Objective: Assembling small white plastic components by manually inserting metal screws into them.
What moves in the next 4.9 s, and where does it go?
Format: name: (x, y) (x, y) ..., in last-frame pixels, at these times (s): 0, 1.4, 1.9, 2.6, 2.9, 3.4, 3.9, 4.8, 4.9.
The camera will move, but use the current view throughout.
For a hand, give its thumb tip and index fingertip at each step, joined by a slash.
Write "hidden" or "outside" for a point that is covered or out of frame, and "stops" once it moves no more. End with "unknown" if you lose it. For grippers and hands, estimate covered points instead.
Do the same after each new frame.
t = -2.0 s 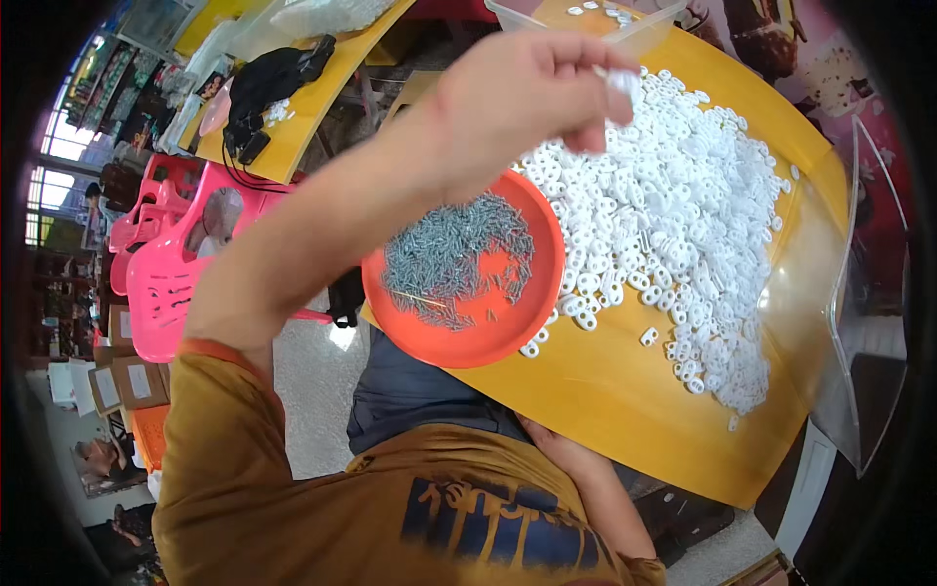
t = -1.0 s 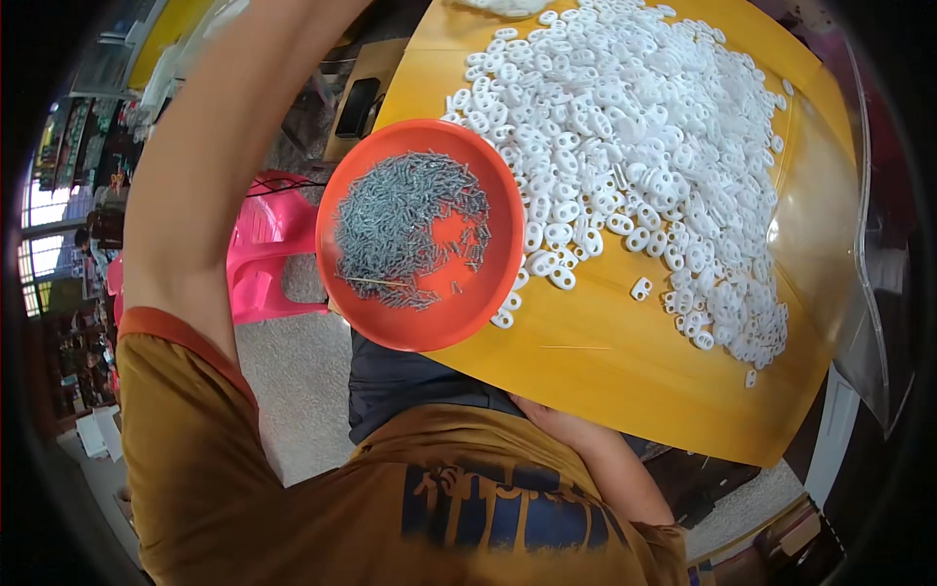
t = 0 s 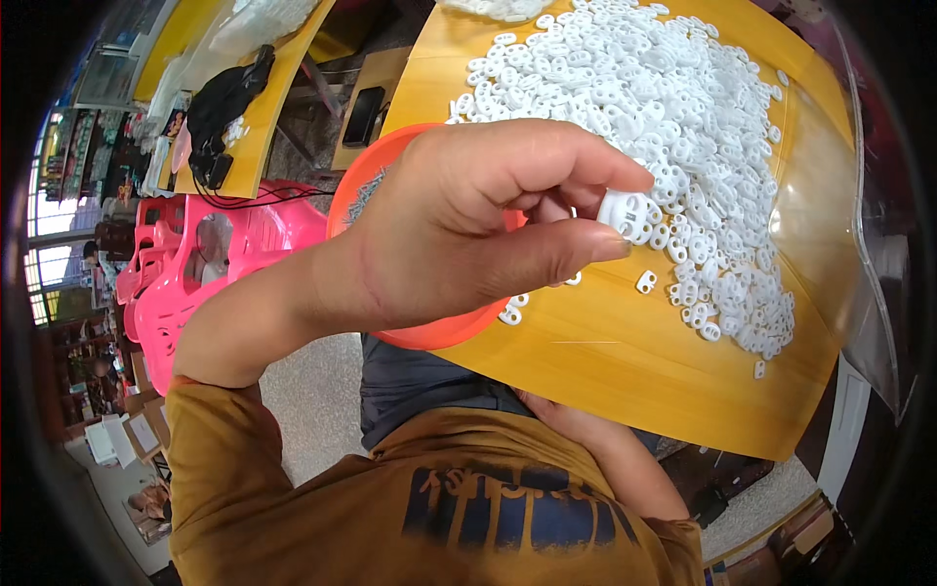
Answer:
small white two-hole plastic insert: (646, 281) hidden hidden (467, 431) (463, 424) (441, 417) hidden hidden hidden
tangled clump of metal springs: hidden hidden hidden hidden hidden (460, 241) (420, 264) (429, 266) (428, 265)
left hand: (587, 245)/(632, 184) (636, 282)/(643, 269) (558, 458)/(573, 431) (475, 433)/(488, 426) (473, 428)/(484, 420) (452, 420)/(466, 411) (388, 302)/(395, 284) (409, 279)/(415, 257) (407, 275)/(418, 253)
right hand: (521, 375)/(519, 347) (515, 389)/(514, 370) (531, 463)/(527, 430) (468, 243)/(463, 233) (469, 236)/(464, 227) (476, 232)/(466, 226) (442, 232)/(443, 236) (437, 251)/(443, 255) (437, 257)/(442, 260)

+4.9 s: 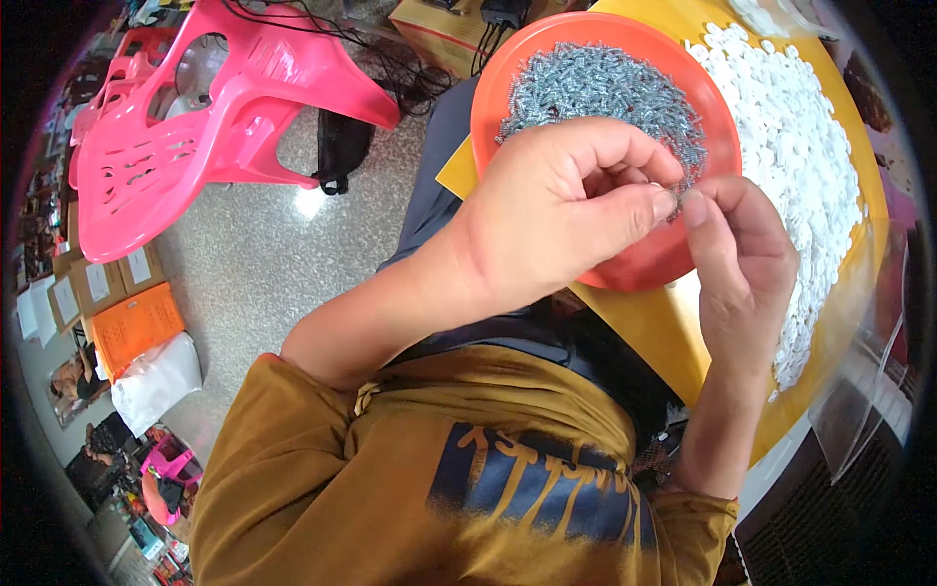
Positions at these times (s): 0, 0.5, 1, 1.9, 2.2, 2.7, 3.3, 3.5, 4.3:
orange bowl of metal springs: (608, 132) (608, 132) (608, 132) (608, 132) (608, 132) (608, 132) (608, 132) (605, 152) (616, 146)
small white two-hole plastic insert: hidden hidden hidden hidden hidden (635, 242) (527, 84) (499, 54) (474, 20)
tangled clump of metal springs: (678, 201) (662, 198) (650, 198) (659, 208) (656, 220) (660, 230) hidden hidden hidden
left hand: (660, 199)/(671, 179) (637, 201)/(648, 185) (625, 202)/(636, 187) (631, 218)/(646, 209) (648, 221)/(644, 222) (649, 206)/(655, 216) (514, 63)/(518, 47) (483, 31)/(492, 25) (454, 3)/outside
right hand: (689, 198)/(686, 203) (670, 206)/(672, 205) (659, 210)/(671, 206) (665, 215)/(673, 213) (665, 229)/(672, 230) (692, 211)/(669, 235) (734, 230)/(752, 218) (718, 215)/(736, 196) (744, 240)/(761, 210)

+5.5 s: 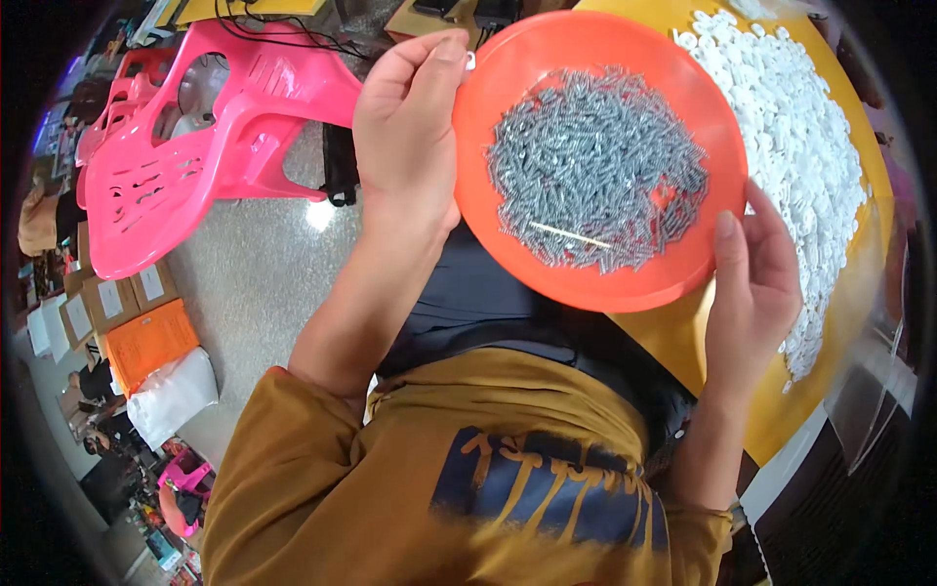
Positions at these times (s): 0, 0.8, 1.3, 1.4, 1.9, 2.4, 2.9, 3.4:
small white two-hole plastic insert: (468, 60) (462, 91) (379, 112) (363, 118) (289, 149) (347, 140) hidden hidden
left hand: (450, 46)/(462, 43) (456, 77)/(468, 63) (396, 97)/(409, 76) (366, 116)/(381, 91) (264, 138)/(283, 123) (340, 141)/(349, 132) (441, 170)/(445, 173) (466, 182)/(470, 176)
right hand: (726, 220)/(740, 191) (747, 252)/(761, 229) (738, 309)/(748, 286) (735, 319)/(745, 297) (705, 326)/(719, 305) (646, 364)/(720, 319) (601, 234)/(600, 240) (630, 216)/(623, 210)

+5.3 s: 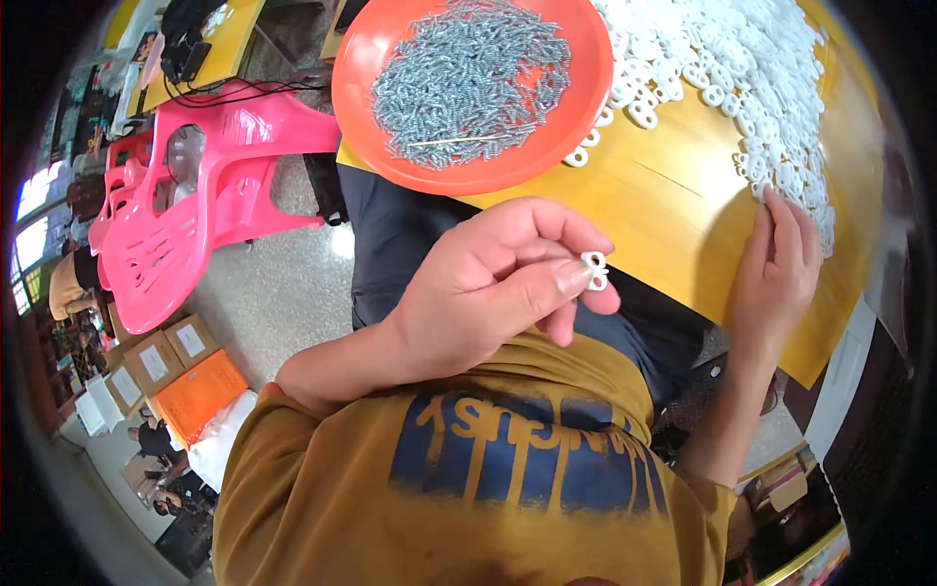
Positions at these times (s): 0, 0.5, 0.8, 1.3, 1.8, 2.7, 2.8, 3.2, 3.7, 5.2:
small white two-hole plastic insert: (593, 271) (594, 310) (577, 294) (531, 284) (503, 274) (443, 170) (437, 166) hidden hidden (525, 216)
small metal spring: hidden hidden hidden hidden (538, 91) (504, 180) (498, 171) (470, 141) (452, 131) (548, 218)
left hand: (574, 272)/(596, 252) (585, 309)/(600, 297) (569, 294)/(584, 278) (523, 285)/(543, 270) (494, 272)/(513, 262) (455, 190)/(475, 157) (461, 189)/(470, 152) (441, 140)/(446, 151) (429, 132)/(441, 134) (512, 227)/(527, 186)
right hand: (771, 212)/(776, 191) (761, 197)/(770, 187) (616, 185)/(617, 169) (561, 96)/(568, 87) (561, 80)/(569, 77) (537, 153)/(533, 179) (524, 147)/(522, 168) (488, 114)/(492, 133) (499, 136)/(491, 122) (576, 217)/(575, 210)

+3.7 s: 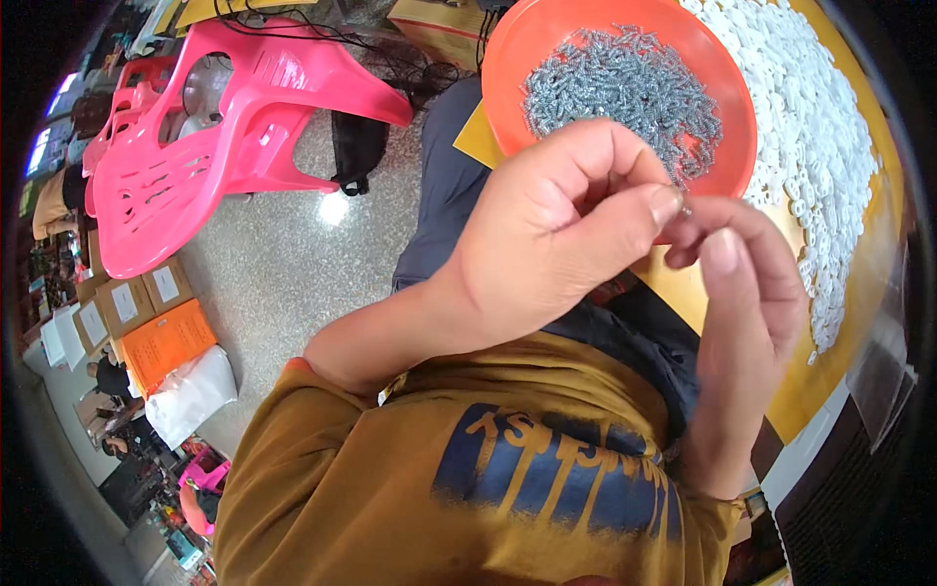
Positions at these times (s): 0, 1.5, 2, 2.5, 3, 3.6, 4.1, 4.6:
small white two-hole plastic insert: hidden (707, 304) (707, 306) (698, 309) (690, 310) (667, 311) (660, 308) (707, 331)
small metal spring: (685, 209) (717, 308) (717, 309) (706, 312) (698, 317) (683, 315) (677, 312) (723, 337)
white oval plastic shell: hidden (764, 224) (764, 224) (764, 224) (764, 224) (764, 213) (754, 211) (786, 311)
left hand: (667, 200)/(663, 200) (699, 312)/(711, 276) (702, 314)/(712, 278) (687, 318)/(700, 289) (673, 321)/(692, 290) (658, 313)/(670, 286) (651, 314)/(663, 288) (691, 334)/(711, 300)
right hand: (712, 230)/(695, 204) (732, 312)/(730, 305) (735, 311)/(728, 301) (715, 318)/(712, 316) (701, 325)/(702, 317) (774, 227)/(782, 226) (761, 219)/(765, 208) (791, 307)/(783, 265)

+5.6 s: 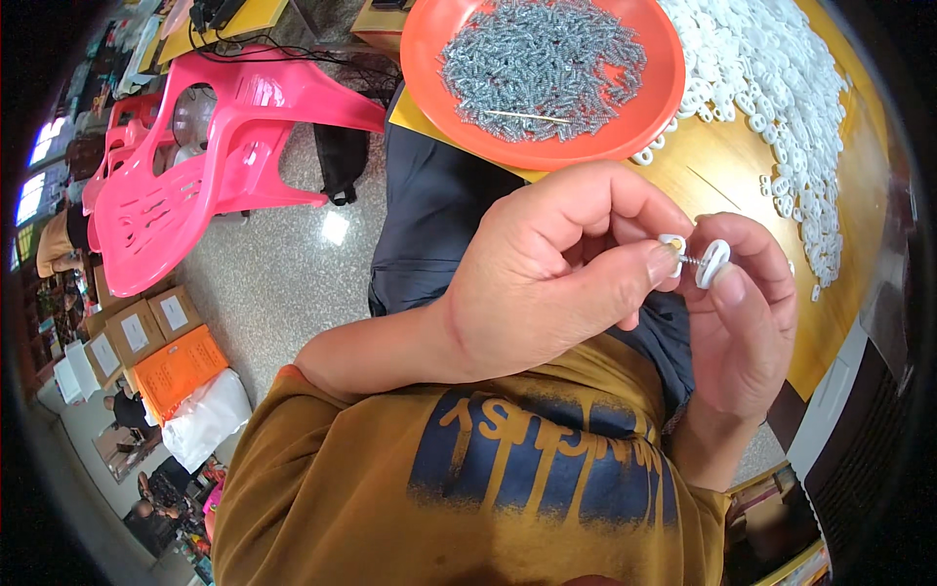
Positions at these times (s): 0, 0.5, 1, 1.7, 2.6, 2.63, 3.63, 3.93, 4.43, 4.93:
small white two-hole plastic insert: (672, 253) (662, 255) (661, 261) (662, 266) (663, 285) (662, 286) (642, 276) (650, 293) (643, 288) (635, 256)
small metal spring: (690, 261) (683, 260) (680, 266) (677, 268) hidden hidden (660, 275) stops
white oval plastic shell: (712, 264) (704, 254) (703, 270) (698, 269) (682, 280) (682, 280) (678, 268) (682, 266) (686, 258) (688, 257)
left hand: (655, 260)/(671, 224) (652, 253)/(666, 222) (653, 261)/(670, 234) (655, 274)/(665, 237) (642, 297)/(670, 240) (641, 296)/(669, 240) (637, 302)/(647, 256) (632, 310)/(649, 274) (619, 298)/(639, 280) (621, 276)/(628, 243)
right hand: (726, 270)/(710, 216) (726, 273)/(705, 233) (708, 293)/(720, 245) (686, 294)/(713, 241) (691, 302)/(694, 248) (691, 301)/(695, 248) (684, 288)/(697, 240) (686, 288)/(699, 241) (699, 278)/(698, 229) (704, 274)/(704, 226)

